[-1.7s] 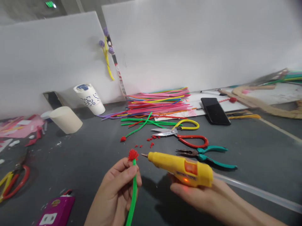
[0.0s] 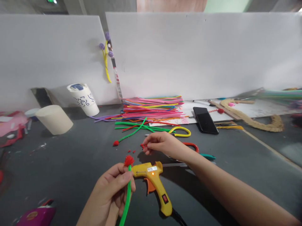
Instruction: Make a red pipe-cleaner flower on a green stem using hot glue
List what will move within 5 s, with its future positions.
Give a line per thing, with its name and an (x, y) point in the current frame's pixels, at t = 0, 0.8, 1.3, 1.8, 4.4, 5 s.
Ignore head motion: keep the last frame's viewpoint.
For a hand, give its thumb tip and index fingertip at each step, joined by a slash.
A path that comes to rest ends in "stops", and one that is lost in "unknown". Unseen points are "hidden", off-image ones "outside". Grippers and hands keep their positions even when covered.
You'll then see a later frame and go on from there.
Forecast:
red pipe-cleaner flower on green stem: (129, 180) (136, 186) (136, 187) (133, 187) (132, 183) (133, 184)
small red pipe-cleaner piece: (142, 146) (139, 163) hidden hidden hidden hidden
left hand: (134, 173)/(128, 174) (143, 176)/(136, 179) (143, 179)/(137, 182) (140, 178)/(133, 182) unknown
right hand: (144, 145)/(144, 148) (143, 167)/(146, 172) (140, 167)/(145, 174) (144, 167)/(141, 170) (143, 174)/(140, 180) (140, 173)/(139, 182)

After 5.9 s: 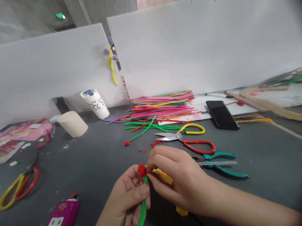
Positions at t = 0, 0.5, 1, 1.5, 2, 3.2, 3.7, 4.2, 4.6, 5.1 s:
yellow hot glue gun: (165, 178) (165, 173) (171, 151) (204, 172) (201, 201) (199, 202) (197, 193) (195, 185) (193, 179) (167, 174)
red pipe-cleaner flower on green stem: (145, 183) (132, 183) (124, 183) (135, 182) (142, 186) (143, 186) (143, 186) (142, 185) (136, 182) (128, 179)
left hand: (151, 183)/(150, 177) (138, 169)/(134, 154) (126, 168)/(116, 153) (138, 171)/(131, 155) (147, 177)/(137, 161) (148, 177)/(137, 161) (146, 177)/(137, 161) (146, 176)/(137, 161) (140, 169)/(129, 156) (132, 165)/(124, 152)
right hand: (152, 172)/(150, 179) (163, 182)/(178, 189) (173, 167)/(177, 163) (181, 190)/(180, 189) (187, 202)/(191, 220) (174, 204)/(188, 225) unknown

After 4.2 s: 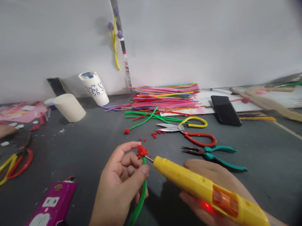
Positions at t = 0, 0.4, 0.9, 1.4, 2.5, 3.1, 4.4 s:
yellow hot glue gun: (202, 171) (201, 166) (169, 161) (172, 165) stops
red pipe-cleaner flower on green stem: (144, 169) (138, 166) (130, 162) (127, 162) (140, 165) (143, 166) (144, 166)
small red pipe-cleaner piece: hidden hidden hidden hidden (147, 140) (142, 151) hidden
left hand: (149, 161)/(139, 147) (143, 153)/(131, 140) (135, 149)/(127, 136) (132, 148)/(124, 135) (145, 154)/(135, 142) (148, 157)/(139, 145) (149, 158)/(143, 147)

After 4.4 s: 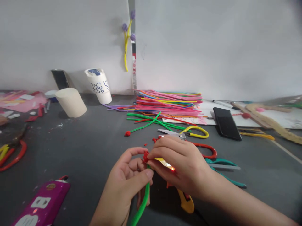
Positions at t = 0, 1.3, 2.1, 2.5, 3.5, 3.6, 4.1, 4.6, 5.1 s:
red pipe-cleaner flower on green stem: (148, 173) (150, 171) (141, 170) (139, 162) (203, 129) (205, 139) hidden hidden (189, 150)
left hand: (154, 166)/(146, 152) (156, 169)/(145, 153) (148, 166)/(124, 137) (140, 153)/(132, 133) (238, 118)/(196, 123) unknown
right hand: (151, 159)/(150, 165) (155, 159)/(152, 167) (158, 167)/(160, 176) (156, 203)/(163, 208) (221, 144)/(200, 164) (220, 153)/(210, 173) unknown

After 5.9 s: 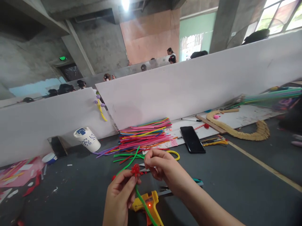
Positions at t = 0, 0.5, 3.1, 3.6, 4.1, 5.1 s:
red pipe-cleaner flower on green stem: (137, 188) (132, 195) (134, 193) (128, 187) (129, 183) (125, 182)
left hand: (136, 174)/(136, 175) (132, 181)/(132, 183) unknown
right hand: (147, 161)/(150, 163) (146, 162)/(151, 165) (147, 187)/(142, 195) (181, 152)/(187, 158) (142, 181)/(132, 181) (163, 140)/(167, 153)

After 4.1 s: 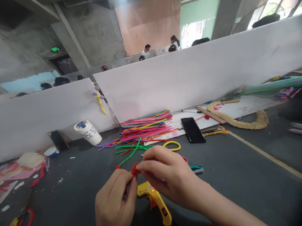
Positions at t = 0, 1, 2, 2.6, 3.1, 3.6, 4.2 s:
red pipe-cleaner flower on green stem: (134, 170) (130, 171) (132, 167) (131, 171) (135, 166) (135, 174) (123, 190)
left hand: (132, 176)/(136, 185) (128, 176)/(130, 183) (131, 163)/(130, 165) (132, 165)/(131, 165) (136, 169)/(134, 161) (122, 163)/(126, 176) (116, 182)/(116, 179)
right hand: (147, 168)/(137, 169) (168, 129)/(172, 141) (131, 176)/(131, 180) (134, 175)/(134, 183) (138, 169)/(137, 177) (142, 175)/(135, 176) (128, 190)/(126, 194)

